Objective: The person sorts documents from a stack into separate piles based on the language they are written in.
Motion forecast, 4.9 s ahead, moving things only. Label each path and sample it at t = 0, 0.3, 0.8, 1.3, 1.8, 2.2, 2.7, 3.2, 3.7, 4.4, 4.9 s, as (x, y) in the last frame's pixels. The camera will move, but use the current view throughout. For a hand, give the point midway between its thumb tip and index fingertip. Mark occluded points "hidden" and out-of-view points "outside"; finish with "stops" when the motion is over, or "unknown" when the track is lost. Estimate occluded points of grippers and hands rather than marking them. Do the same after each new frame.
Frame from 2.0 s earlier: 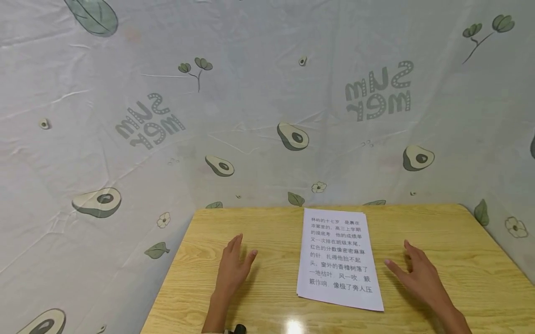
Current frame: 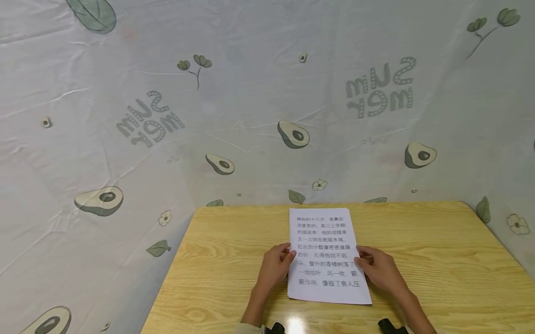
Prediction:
white sheet with Chinese text: (325, 254) (318, 255) (318, 257) (318, 258) (318, 258) (319, 258) (315, 256) (297, 253) (276, 253) (256, 254) (249, 257)
left hand: (298, 248) (291, 250) (290, 256) (291, 249) (293, 249) (289, 250) (285, 251) (269, 248) (250, 250) (231, 251) (224, 254)
right hand: (361, 253) (353, 253) (356, 258) (353, 258) (351, 256) (354, 257) (352, 255) (334, 251) (313, 249) (291, 252) (284, 256)

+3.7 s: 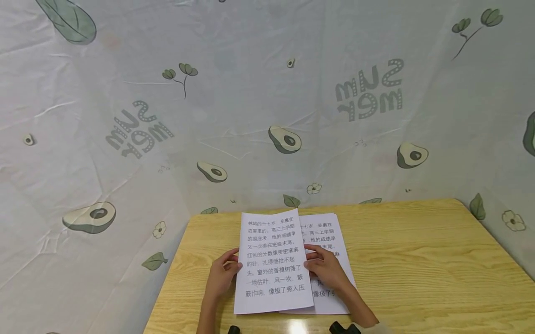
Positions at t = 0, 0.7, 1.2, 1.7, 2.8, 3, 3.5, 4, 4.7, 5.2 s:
white sheet with Chinese text: (273, 260) (252, 262) (244, 265) (244, 267) stops
white sheet with Chinese text: (317, 260) (317, 260) (317, 260) (317, 260) (317, 260) (317, 260) (317, 260) (313, 263) (314, 257) (306, 256)
left hand: (246, 257) (227, 259) (219, 262) (219, 263) (266, 251) (275, 249) (285, 252) (287, 254) (285, 252) (278, 251)
right hand: (310, 254) (287, 258) (280, 262) (279, 264) (332, 254) (343, 253) (355, 256) (351, 258) (351, 255) (346, 255)

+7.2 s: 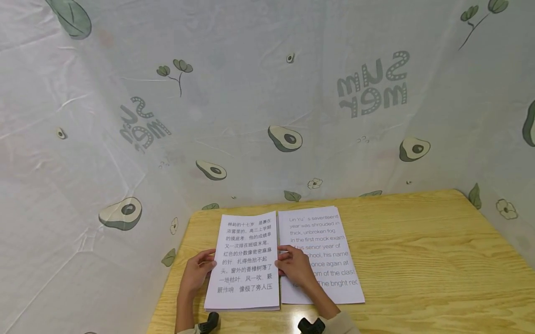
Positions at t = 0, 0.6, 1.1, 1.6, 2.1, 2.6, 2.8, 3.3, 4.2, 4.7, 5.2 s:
white sheet with English text: (317, 253) (317, 253) (317, 253) (317, 253) (317, 253) (313, 260) (313, 259) (314, 258) (314, 252) (328, 251) (343, 249)
left hand: (220, 257) (217, 255) (241, 250) (273, 246) (285, 247) (286, 252) (287, 251) (289, 251) (286, 248) (297, 247) (312, 246)
right hand: (281, 256) (290, 256) (310, 255) (340, 250) (356, 249) (351, 251) (350, 251) (349, 249) (353, 246) (366, 245) (381, 244)

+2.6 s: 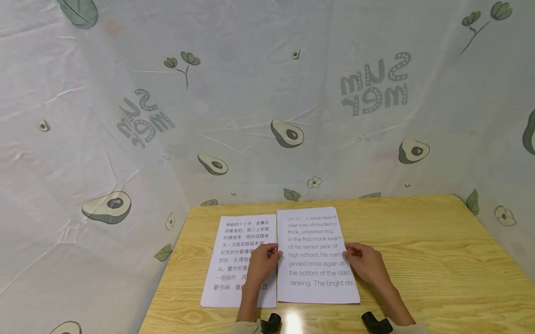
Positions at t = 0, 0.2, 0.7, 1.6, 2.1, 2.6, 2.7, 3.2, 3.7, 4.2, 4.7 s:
white sheet with English text: (313, 253) (314, 253) (314, 252) (314, 247) (327, 246) (342, 245) (346, 246) (364, 247) (382, 249) (392, 250) (394, 253)
left hand: (285, 249) (286, 249) (288, 248) (285, 245) (297, 245) (311, 244) (315, 244) (333, 245) (348, 245) (358, 247) (360, 249)
right hand: (350, 249) (349, 249) (348, 247) (352, 244) (364, 243) (380, 242) (383, 242) (404, 242) (421, 244) (432, 245) (433, 248)

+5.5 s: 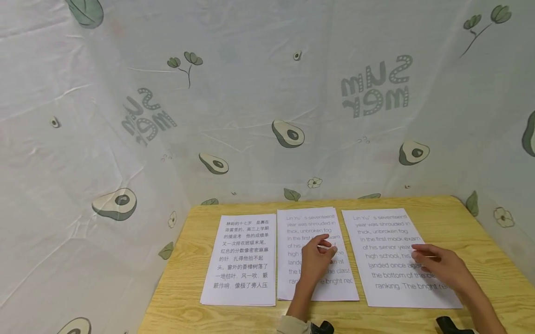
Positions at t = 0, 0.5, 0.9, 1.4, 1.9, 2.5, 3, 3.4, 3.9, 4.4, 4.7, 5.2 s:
white sheet with English text: (313, 252) (313, 252) (313, 252) (313, 252) (313, 252) (313, 253) (313, 252) (313, 250) (313, 247) (317, 246) (327, 247) (347, 249)
left hand: (337, 242) (309, 240) (291, 241) (282, 241) (283, 245) (285, 246) (288, 245) (286, 246) (285, 244) (288, 244) (297, 244) (316, 245)
right hand: (417, 248) (381, 249) (360, 245) (349, 244) (350, 247) (347, 248) (344, 246) (346, 246) (349, 243) (353, 243) (363, 244) (384, 245)

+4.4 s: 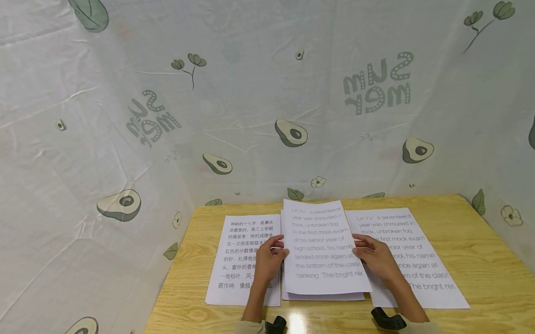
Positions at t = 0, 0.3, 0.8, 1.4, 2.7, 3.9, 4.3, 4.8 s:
white sheet with English text: (321, 246) (330, 247) (351, 248) (375, 253) (404, 257) (400, 259) stops
left hand: (292, 244) (300, 244) (320, 245) (342, 247) (370, 250) (340, 243) (317, 243) (297, 242)
right hand: (357, 243) (367, 244) (388, 244) (414, 247) (443, 250) (415, 247) (387, 248) (365, 247)

